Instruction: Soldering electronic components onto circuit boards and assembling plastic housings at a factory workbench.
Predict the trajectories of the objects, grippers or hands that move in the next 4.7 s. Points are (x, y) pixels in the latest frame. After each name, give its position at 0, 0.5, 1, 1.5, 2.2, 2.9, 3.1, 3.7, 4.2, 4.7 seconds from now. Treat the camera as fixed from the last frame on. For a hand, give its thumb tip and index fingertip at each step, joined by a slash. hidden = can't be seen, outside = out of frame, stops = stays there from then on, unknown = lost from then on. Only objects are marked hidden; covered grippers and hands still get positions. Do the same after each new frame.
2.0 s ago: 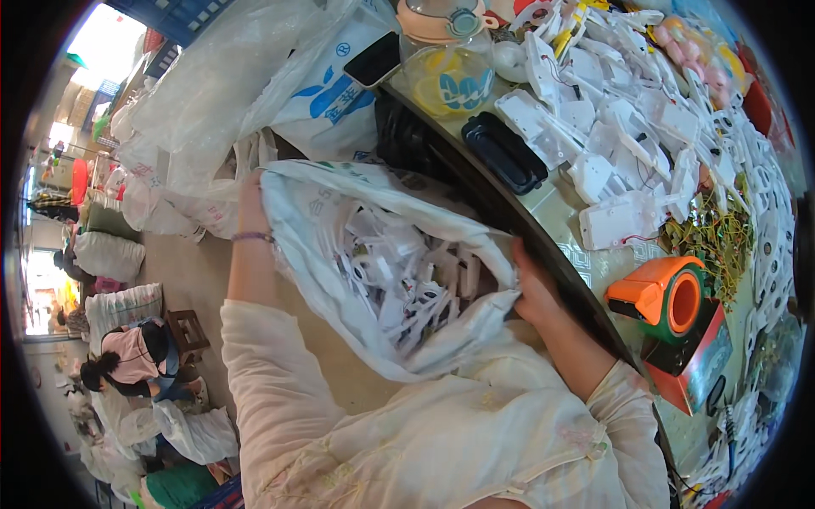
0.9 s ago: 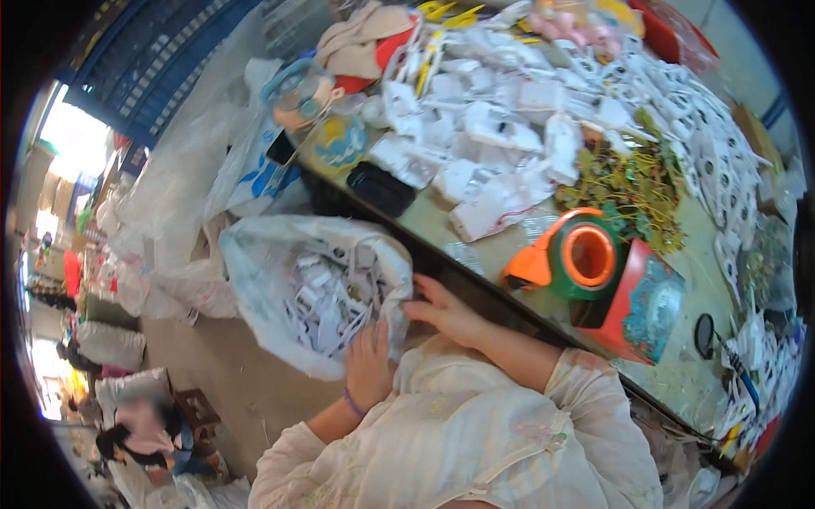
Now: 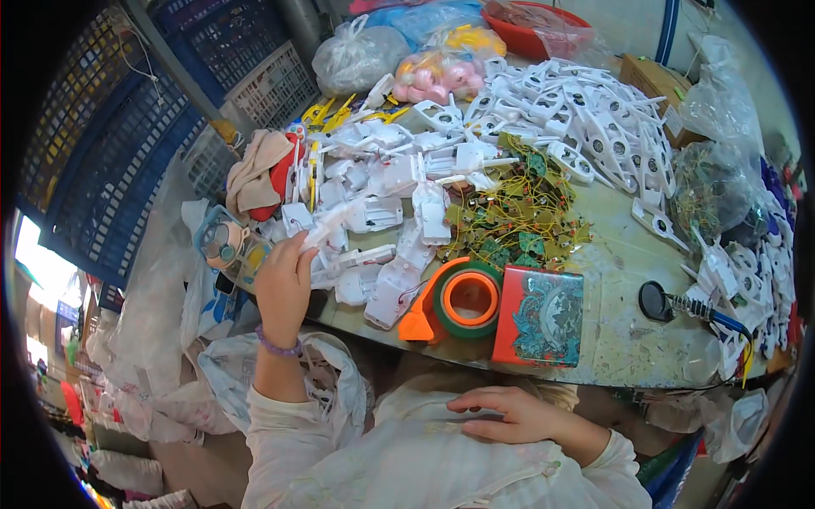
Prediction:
white plastic back housing with antenna: (325, 235) (469, 295) (484, 308) stops
white plastic front housing with speaker: (570, 160) (570, 160) (570, 160) (568, 163) (601, 289) stops
small green circuit board: hidden hidden hidden hidden (541, 162) (543, 285) (539, 292) (578, 274) (539, 313) (539, 313)
left hand: (310, 251)/(305, 231) (446, 318)/(436, 297) (450, 322)/(436, 289) (496, 197)/(499, 186) (536, 170)/(547, 147) (538, 261)/(546, 271) (529, 271)/(535, 273) (478, 302)/(473, 276) (501, 313)/(504, 300) (509, 329)/(507, 322)
right hand: (465, 432)/(448, 407) (478, 436)/(459, 408) (592, 174)/(588, 165) (594, 192)/(594, 176) (599, 328)/(616, 302) (570, 302)/(576, 273) (568, 296)/(597, 267) (584, 289)/(602, 268) (550, 317)/(555, 292) (531, 341)/(535, 327)

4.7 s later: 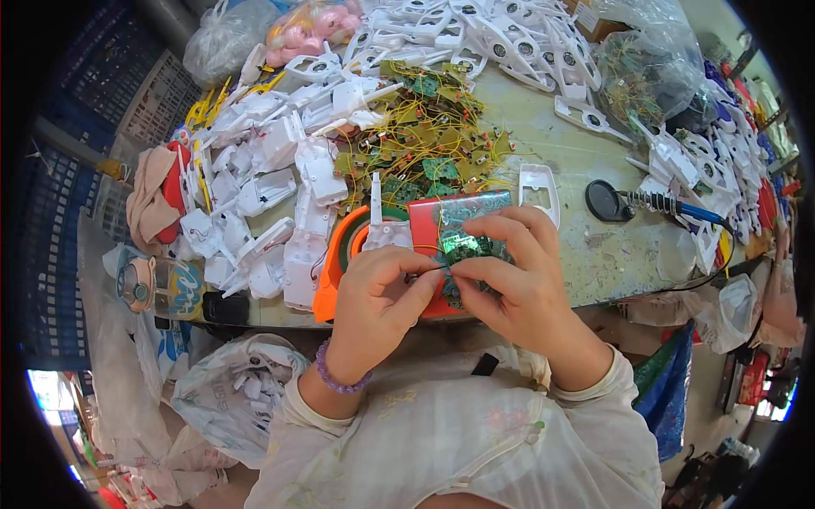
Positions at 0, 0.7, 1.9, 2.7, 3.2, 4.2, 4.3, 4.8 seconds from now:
small green circuit board: (466, 248) (467, 255) (467, 269) (450, 258) (456, 256) stops
blue and black soldering iron: (681, 207) (681, 207) (681, 207) (681, 207) (693, 211) (563, 350) (562, 350) (555, 356)
left hand: (435, 277)/(431, 269) (441, 286)/(442, 275) (437, 301)/(440, 288) (431, 290)/(435, 284) (434, 291)/(437, 281) (437, 295)/(441, 282) stops
right hand: (468, 283)/(464, 267) (518, 288)/(522, 269) (474, 302)/(477, 286) (579, 231)/(593, 221) (720, 212)/(721, 210) (592, 409)/(593, 369) (591, 409)/(591, 370) (581, 413)/(582, 375)

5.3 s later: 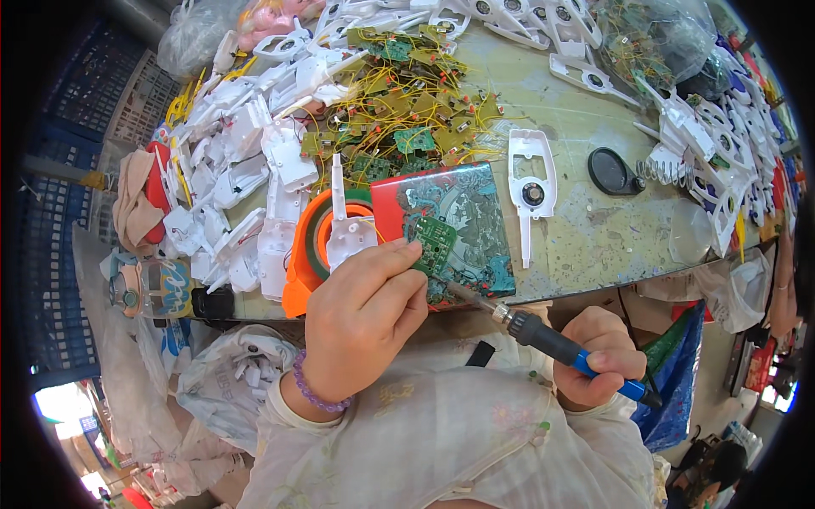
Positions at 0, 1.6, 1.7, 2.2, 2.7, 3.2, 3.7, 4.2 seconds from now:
small green circuit board: (432, 246) (433, 249) (434, 249) (435, 248) (430, 251) (424, 254) (406, 226) (399, 228)
blue and black soldering iron: (558, 345) (551, 354) (550, 354) (538, 364) (545, 364) (584, 352) (609, 349) (617, 348)
right hand: (606, 393)/(595, 356) (593, 421)/(588, 377) (592, 421)/(587, 376) (575, 433)/(572, 391) (576, 435)/(578, 392) (585, 389)/(584, 364) (588, 359)/(595, 340) (603, 358)/(608, 341)

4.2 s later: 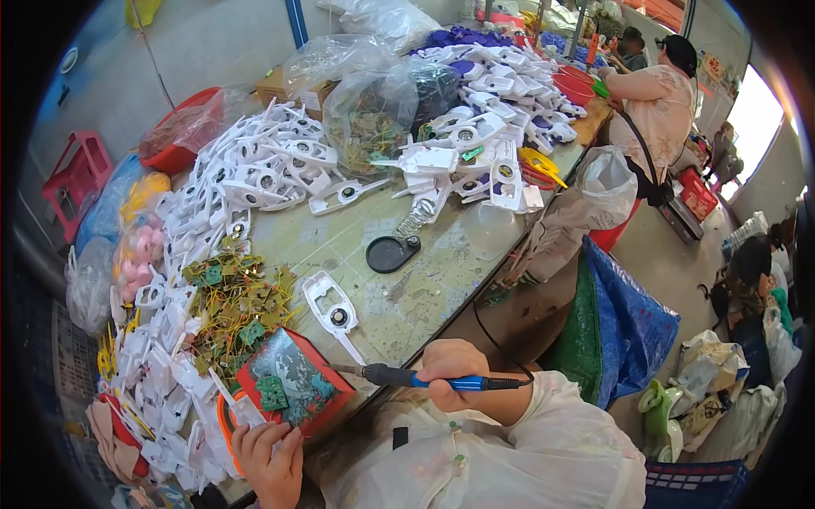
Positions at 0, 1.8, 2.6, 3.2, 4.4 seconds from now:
blue and black soldering iron: (415, 378) (358, 394) (359, 396) (359, 397) (363, 404)
left hand: (298, 443)/(293, 436) (282, 416)/(274, 409) stops
right hand: (424, 389)/(421, 376) (396, 411)/(381, 384) (394, 413)/(380, 387) (392, 410)/(379, 391) (408, 430)/(390, 402)

